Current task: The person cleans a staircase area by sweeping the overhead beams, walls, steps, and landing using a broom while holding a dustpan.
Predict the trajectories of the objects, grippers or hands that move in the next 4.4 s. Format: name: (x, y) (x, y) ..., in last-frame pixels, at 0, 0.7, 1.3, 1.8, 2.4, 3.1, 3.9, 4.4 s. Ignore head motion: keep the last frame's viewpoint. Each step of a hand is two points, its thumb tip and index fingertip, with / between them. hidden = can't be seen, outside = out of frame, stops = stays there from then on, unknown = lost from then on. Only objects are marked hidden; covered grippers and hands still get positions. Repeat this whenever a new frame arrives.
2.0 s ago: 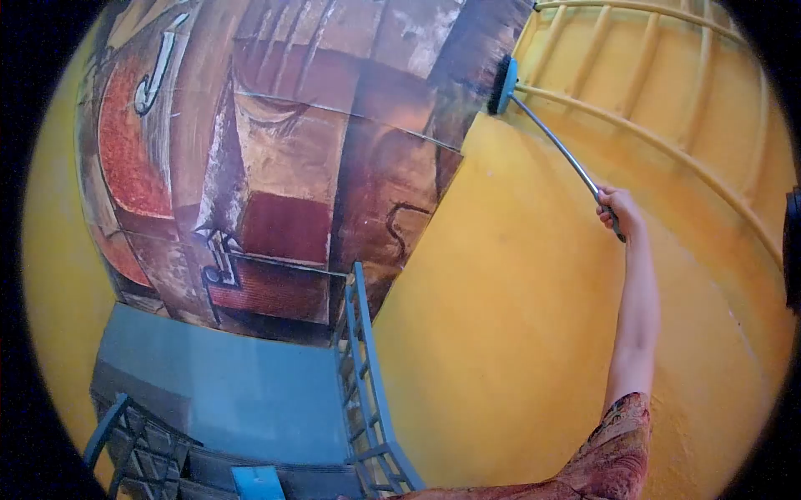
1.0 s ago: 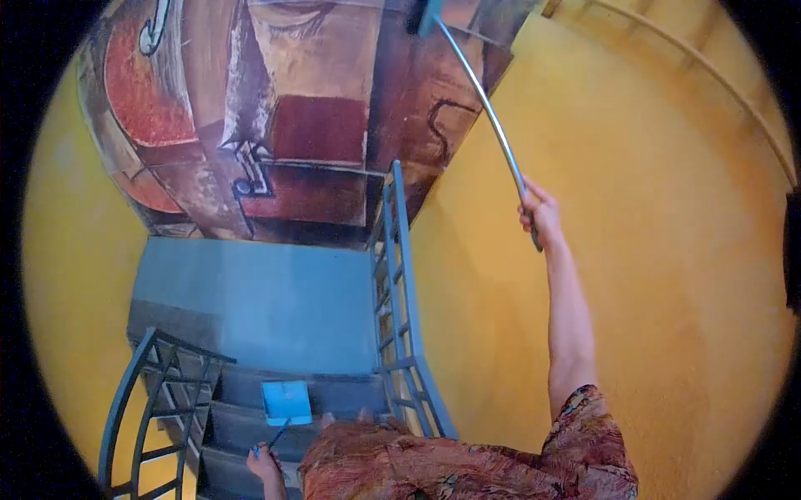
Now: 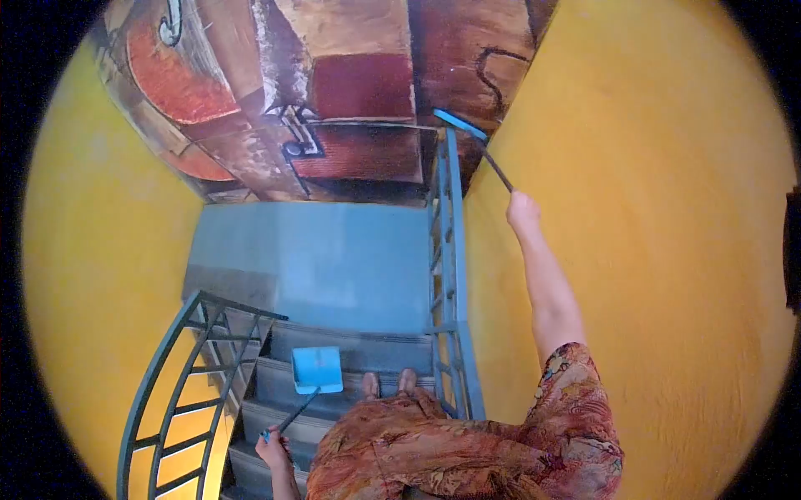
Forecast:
blue broom with metal handle: (493, 164) (499, 291) (506, 384) (390, 345) (317, 450) (263, 493) outside outside
blue long-handled dustpan: (317, 371) (295, 328) (317, 322) (340, 309) (333, 315) (323, 417) (336, 450) (352, 443)
left hand: (275, 430)/(275, 428) (248, 361)/(249, 359) (264, 329)/(266, 329) (269, 295)/(270, 294) (293, 275)/(294, 277) (301, 355)/(302, 358) (338, 411)/(339, 413) (359, 415)/(363, 417)
right hand: (514, 202)/(514, 198) (547, 388)/(545, 366) outside (382, 436)/(396, 427) (250, 488)/(261, 492) (218, 472)/(233, 487) (189, 480)/(194, 488) outside

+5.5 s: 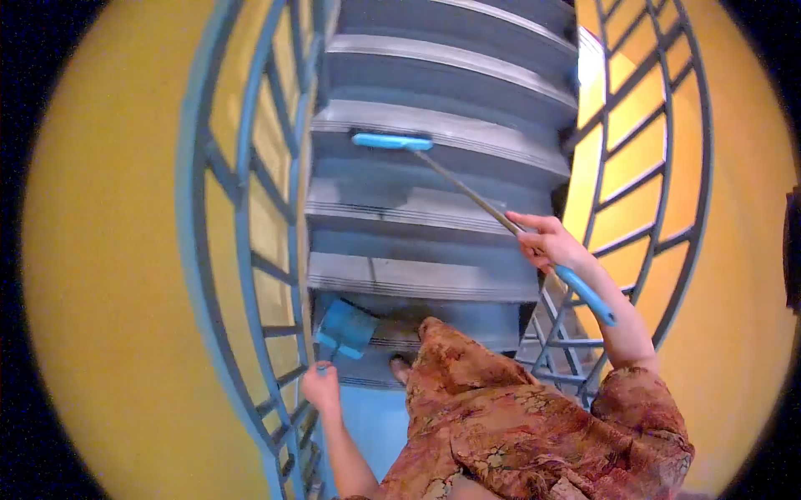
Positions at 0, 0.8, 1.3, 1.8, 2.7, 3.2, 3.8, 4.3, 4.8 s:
blue broom with metal handle: (482, 203) (537, 256) (550, 251) (428, 278) (394, 250) (528, 330) (431, 334) (388, 316) (400, 311)
blue long-handled dustpan: (345, 330) (370, 322) (359, 322) (337, 334) (323, 350) (346, 350) (332, 363) (325, 369) (336, 368)
left hand: (332, 369)/(327, 365) (333, 366)/(332, 369) (333, 372)/(328, 375) (319, 382)/(315, 384) (323, 389)/(319, 390) (330, 393)/(329, 396) (321, 402)/(319, 402) (319, 391)/(315, 390) (317, 390)/(316, 393)
right hand: (520, 238)/(510, 218) (574, 307)/(567, 285) (553, 266)/(549, 261) (465, 304)/(455, 283) (429, 273)/(421, 254) (559, 344)/(550, 340) (435, 342)/(431, 338) (408, 333)/(400, 317) (428, 332)/(416, 318)

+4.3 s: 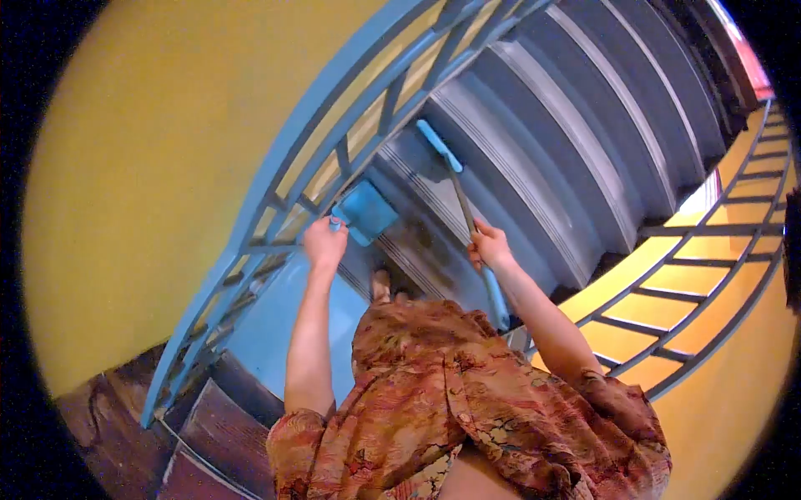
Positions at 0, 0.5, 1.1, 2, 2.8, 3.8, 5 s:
blue broom with metal handle: (466, 210) (474, 216) (473, 230) (535, 346) (416, 372) (381, 311) (398, 333)
blue long-handled dustpan: (365, 212) (380, 217) (395, 217) (432, 237) (354, 304) (340, 288) (337, 280)
left hand: (341, 226)/(337, 225) (346, 222)/(340, 225) (347, 226)/(346, 226) (368, 206)/(361, 206) (277, 336)/(278, 326) (305, 326)/(305, 318) (297, 306)/(297, 300)
right hand: (472, 236)/(470, 220) (482, 251)/(478, 234) (479, 269)/(479, 248) (519, 378)/(527, 366) (410, 403)/(419, 389) (379, 327)/(378, 320) (402, 362)/(406, 346)

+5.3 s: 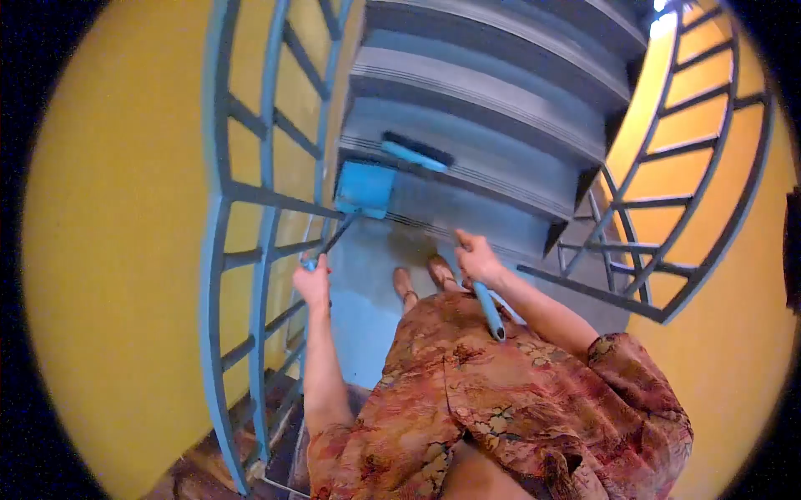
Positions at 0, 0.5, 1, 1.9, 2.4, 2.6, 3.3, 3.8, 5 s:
blue broom with metal handle: (451, 219) (565, 249) (447, 236) (526, 256) (383, 246) (363, 247) (368, 261) (400, 259) (454, 445)
blue long-handled dustpan: (364, 190) (388, 187) (378, 194) (385, 218) (349, 265) (337, 263) (311, 278) (318, 307) (361, 389)
left hand: (322, 256)/(314, 255) (332, 256)/(330, 256) (333, 257)/(332, 258) (336, 340)/(329, 335) (349, 346)/(342, 344) (343, 332)/(336, 333) (332, 319)/(326, 318) (345, 357)/(342, 358) (390, 426)/(389, 426)
right hand: (465, 244)/(464, 225) (561, 273)/(563, 260) (446, 261)/(445, 248) (508, 264)/(506, 268) (375, 265)/(371, 266) (365, 267)/(363, 265) (396, 275)/(392, 266) (430, 276)/(428, 262) (554, 454)/(553, 431)

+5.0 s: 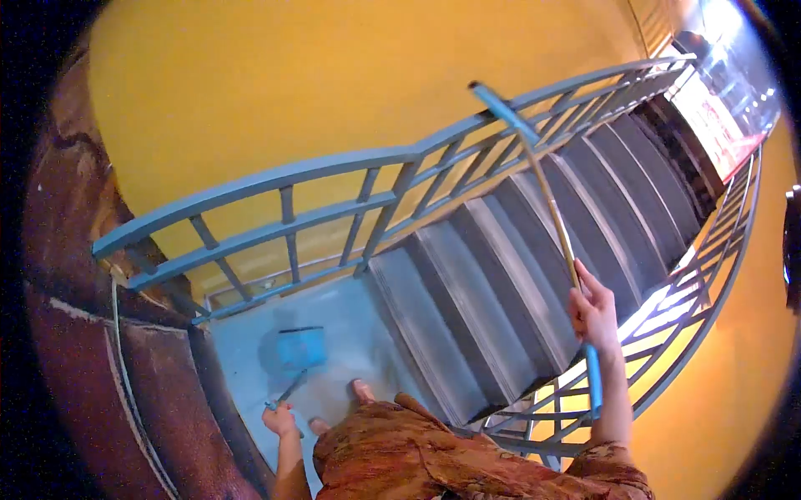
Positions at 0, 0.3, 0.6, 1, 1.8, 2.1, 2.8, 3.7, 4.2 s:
blue broom with metal handle: (558, 225) (494, 253) (465, 278) (332, 375) (418, 341) (391, 326) (288, 345) (250, 368) (279, 388)
blue long-handled dustpan: (300, 349) (295, 358) (291, 367) (307, 357) (295, 372) (294, 369) (265, 415) (261, 467) (268, 461)
left hand: (282, 403)/(281, 403) (279, 413)/(277, 411) (279, 411)/(276, 407) (285, 411)/(281, 407) (283, 443)/(279, 440) (292, 452)/(286, 450) (299, 499)/(298, 498) outside outside
right hand: (576, 293)/(579, 262) (563, 333)/(550, 297) (548, 378)/(535, 336) (455, 432)/(427, 402) (434, 350)/(432, 347) (398, 356)/(399, 349) (294, 370)/(291, 365) (284, 387)/(274, 378) (336, 388)/(320, 384)

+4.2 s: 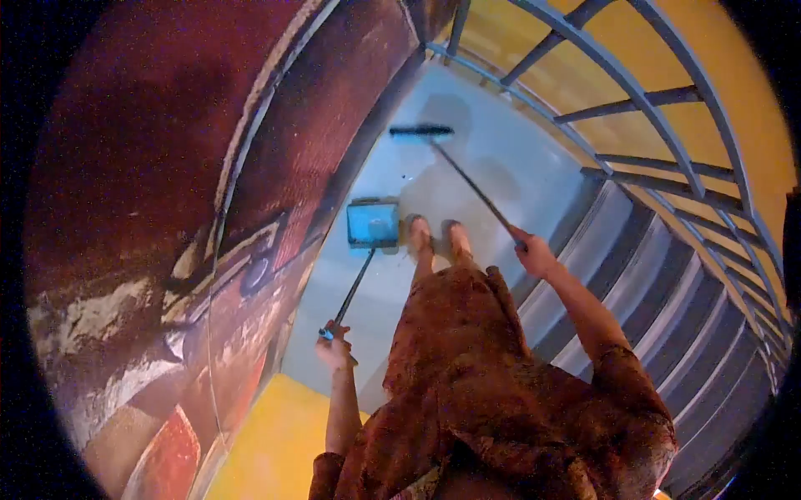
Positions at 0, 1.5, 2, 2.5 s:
blue broom with metal handle: (471, 182) (458, 213) (415, 227) (409, 237)
blue long-handled dustpan: (372, 225) (375, 254) (378, 259) (393, 278)
left hand: (340, 327)/(335, 322) (361, 335)/(353, 328) (365, 339)/(358, 333) (381, 363)/(374, 355)
right hand: (519, 247)/(510, 226) (519, 249)/(513, 240) (481, 256)/(463, 240) (483, 258)/(467, 248)

